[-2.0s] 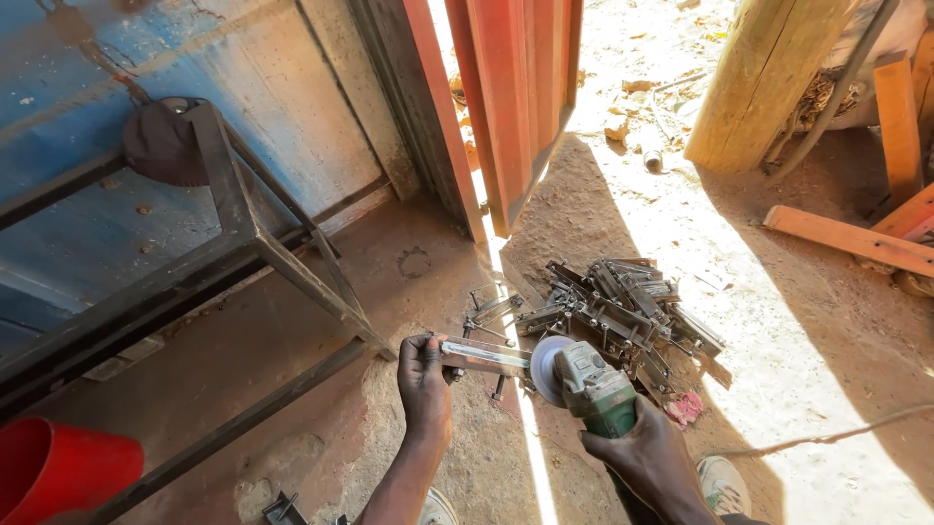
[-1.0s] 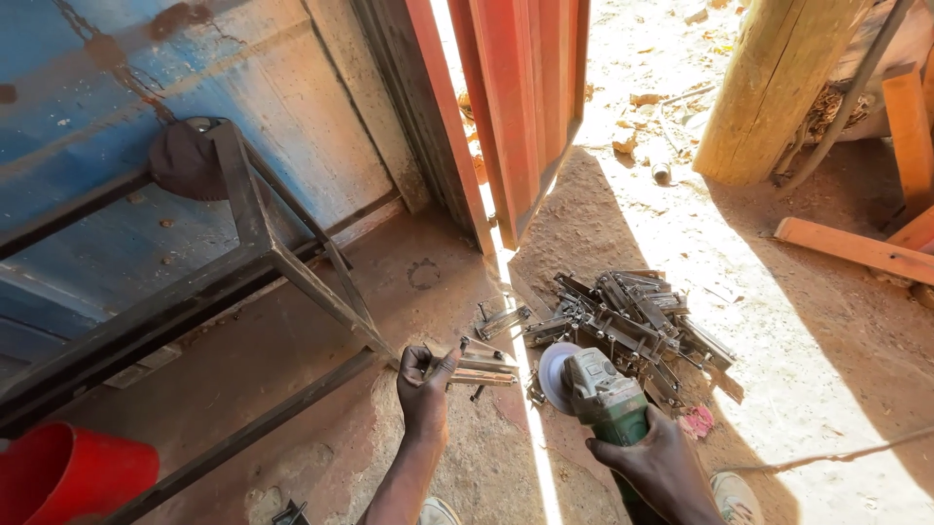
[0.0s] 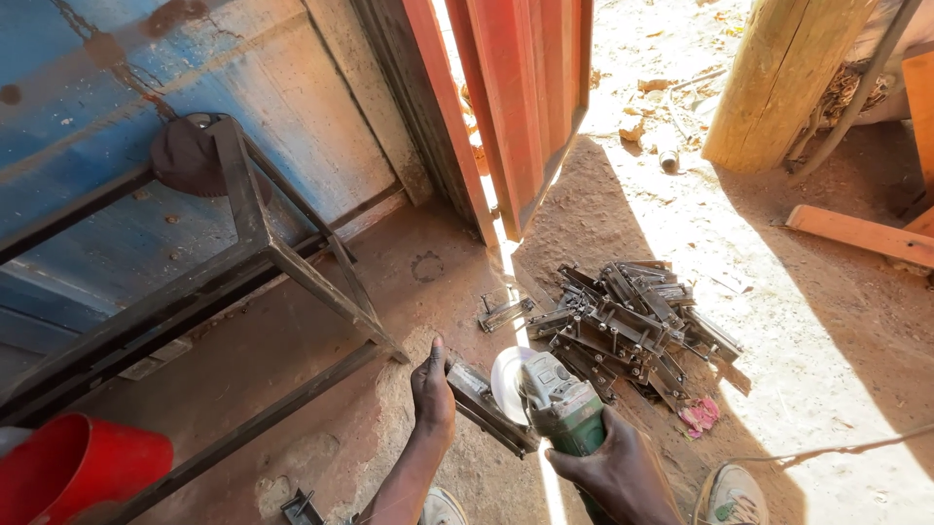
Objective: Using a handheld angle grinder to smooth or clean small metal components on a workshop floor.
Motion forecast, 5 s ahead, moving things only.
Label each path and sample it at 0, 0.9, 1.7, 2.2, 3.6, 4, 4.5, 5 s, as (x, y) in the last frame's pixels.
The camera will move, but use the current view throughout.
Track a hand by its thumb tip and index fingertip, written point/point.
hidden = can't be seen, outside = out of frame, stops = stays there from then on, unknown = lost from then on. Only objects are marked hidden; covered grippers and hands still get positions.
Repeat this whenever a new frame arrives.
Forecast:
green angle grinder: (558, 404) (559, 407) (564, 403) (566, 404) (564, 411) (578, 403) stops
steel bracket with bolts: (486, 408) (485, 412) (489, 415) (491, 418) (485, 409) (475, 393) stops
left hand: (437, 343)/(436, 381) (430, 346)/(450, 375) (437, 347)/(454, 379) (440, 348)/(455, 382) (428, 349)/(443, 382) (411, 344)/(437, 361) (406, 346)/(423, 375) (409, 346)/(428, 375)
right hand: (546, 462)/(565, 418) (546, 459)/(565, 419) (551, 461)/(575, 416) (554, 460)/(577, 425) (555, 464)/(578, 426) (565, 457)/(590, 416) stops

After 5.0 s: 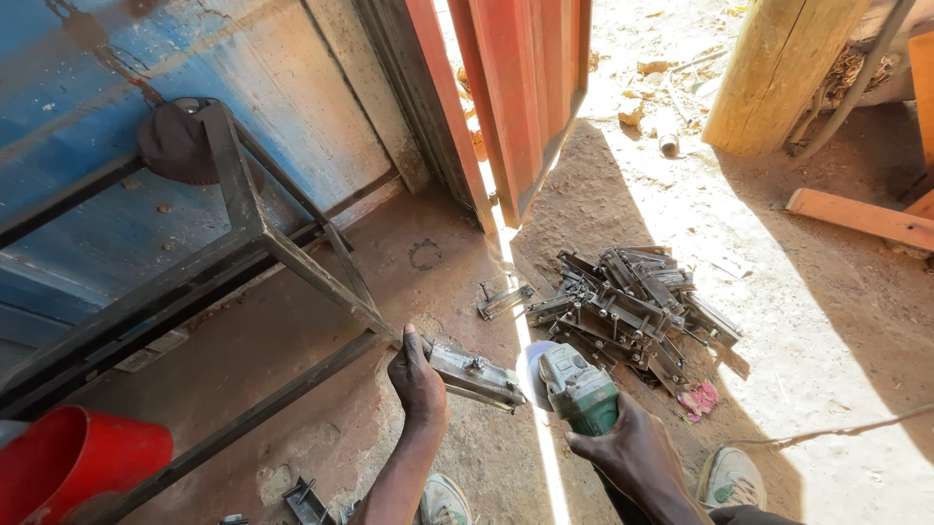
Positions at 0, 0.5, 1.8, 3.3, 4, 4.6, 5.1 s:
green angle grinder: (575, 389) (576, 389) (611, 372) (623, 367) (604, 375) (612, 370) (618, 363)
steel bracket with bolts: (473, 375) (476, 378) (440, 326) (529, 419) stops
left hand: (408, 331)/(427, 360) (409, 330)/(427, 357) (454, 331)/(444, 330) (525, 418)/(533, 408) (544, 420)/(540, 404) (542, 424)/(537, 399) (537, 425)/(538, 402)
right hand: (564, 442)/(589, 400) (565, 443)/(591, 401) (596, 424)/(617, 395) (610, 421)/(637, 380) (600, 431)/(623, 392) (606, 429)/(633, 385) (608, 423)/(631, 384)

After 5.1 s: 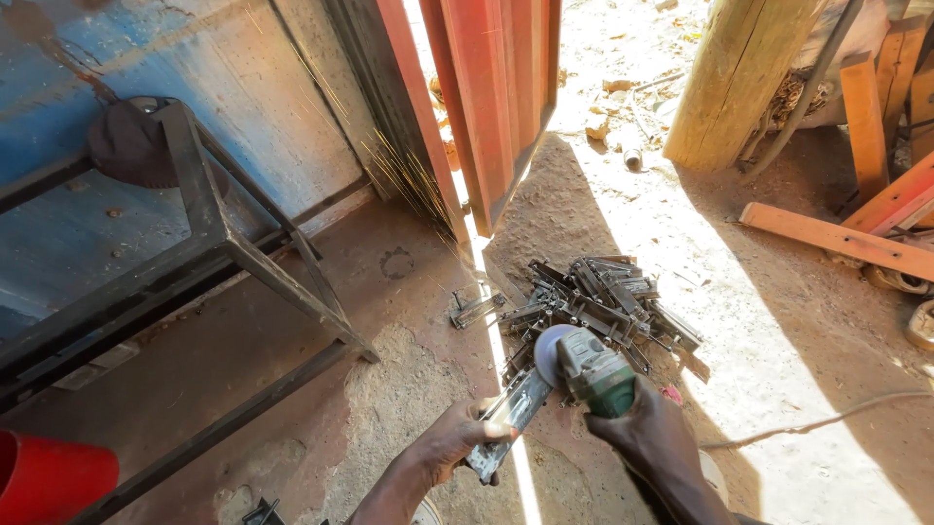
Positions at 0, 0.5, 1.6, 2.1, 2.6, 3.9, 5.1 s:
green angle grinder: (591, 370) (633, 365) (661, 379) (647, 379) (634, 379) (691, 371) hidden
steel bracket with long bolts: hidden (524, 365) (524, 365) (524, 365) (524, 365) (524, 365) (535, 385)
left hand: (514, 434)/(514, 411) (378, 475)/(366, 468) (578, 375)/(565, 371) (259, 489)/(249, 465) (383, 471)/(367, 457) (600, 387)/(561, 370) (533, 412)/(541, 415)
right hand: (583, 429)/(603, 390) (620, 414)/(649, 380) (643, 420)/(677, 390) unknown

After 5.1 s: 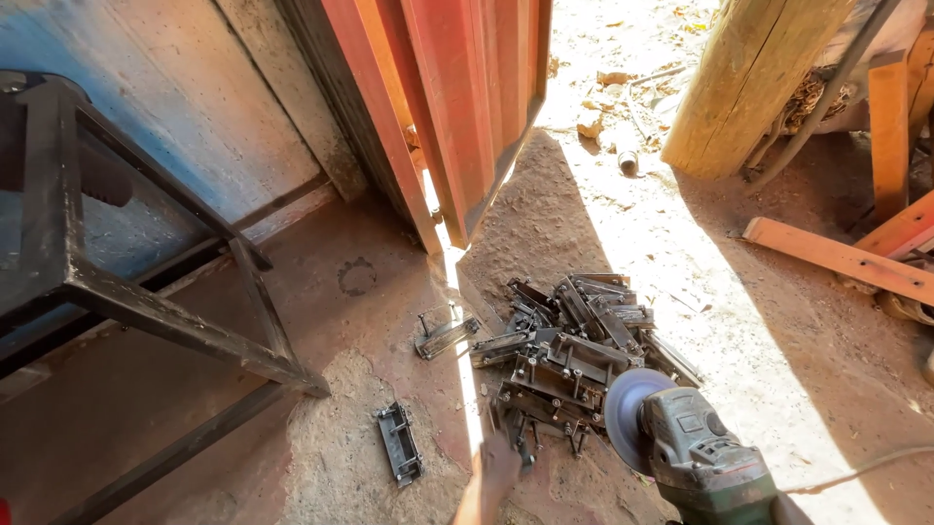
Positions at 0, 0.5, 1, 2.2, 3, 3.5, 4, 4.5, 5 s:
green angle grinder: hidden (686, 458) (608, 458) (591, 467) (583, 461) (575, 461) stops
steel bracket with long bolts: (511, 430) (500, 470) outside (482, 477) (484, 476) (479, 478) (488, 490) stops

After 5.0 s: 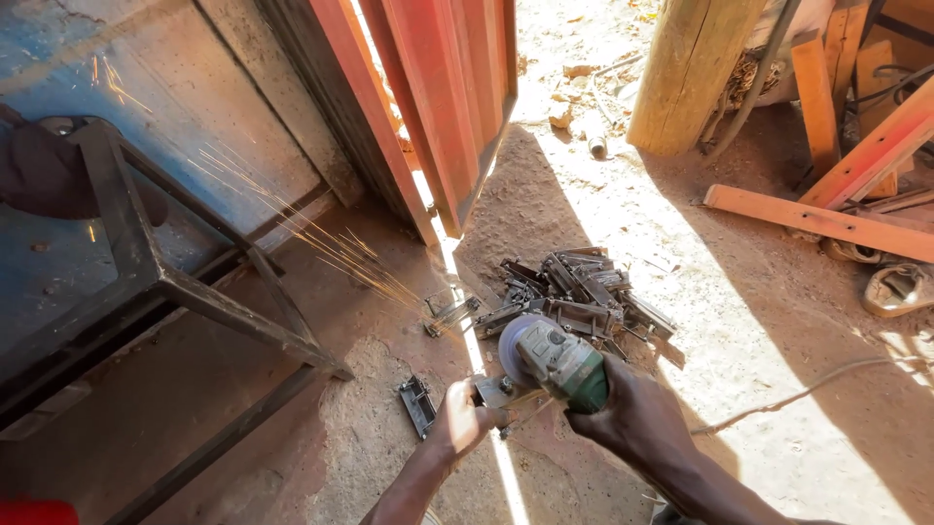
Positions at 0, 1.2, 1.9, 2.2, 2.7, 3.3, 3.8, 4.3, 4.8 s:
green angle grinder: (558, 363) (589, 347) (580, 351) (578, 350) (582, 350) (578, 351) (583, 358) (571, 375) (554, 382)
steel bracket with long bolts: (498, 395) (504, 382) (497, 375) (497, 378) (501, 378) (502, 382) (499, 380) (479, 370) (463, 376)
left hand: (502, 421)/(507, 394) (500, 417)/(489, 382) (491, 407)/(454, 370) (498, 412)/(488, 377) (499, 414)/(487, 375) (499, 416)/(499, 381) (493, 373)/(501, 383) (434, 339)/(468, 353) (402, 352)/(439, 372)
right hand: (572, 419)/(577, 359) (589, 402)/(610, 348) (581, 407)/(601, 356) (581, 409)/(602, 348) (581, 405)/(604, 350) (581, 412)/(601, 352) (584, 411)/(602, 356) (565, 421)/(574, 389) (546, 428)/(552, 400)

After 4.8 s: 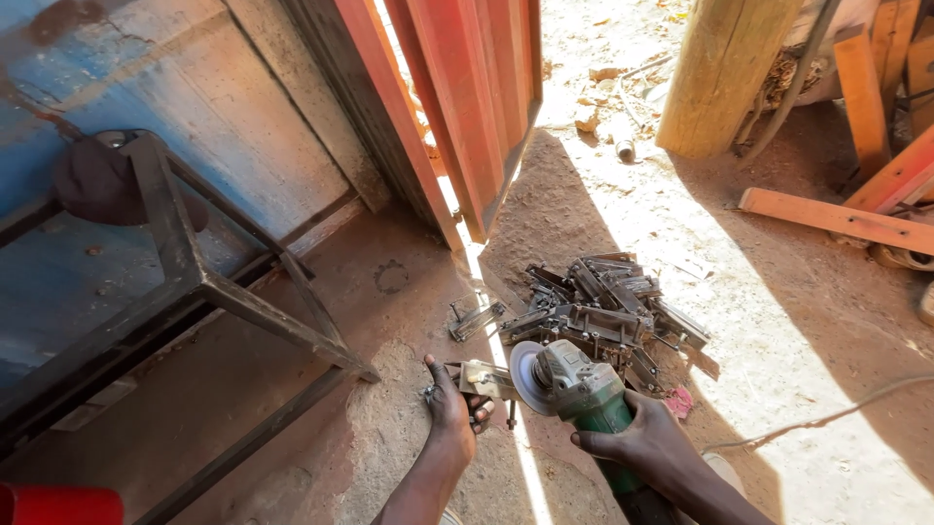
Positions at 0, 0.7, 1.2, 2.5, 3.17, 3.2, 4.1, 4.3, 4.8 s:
green angle grinder: (581, 391) (588, 380) (577, 379) (565, 377) (565, 379) stops
left hand: (427, 357)/(463, 378) (473, 353)/(483, 350) (468, 366)/(477, 363) (474, 370)/(475, 383) stops
right hand: (573, 438)/(579, 409) (580, 428)/(586, 395) (570, 428)/(578, 393) (557, 431)/(573, 388) (557, 434)/(576, 389) (556, 434)/(574, 388) (561, 427)/(575, 390) (562, 428)/(577, 393) (561, 433)/(579, 402)

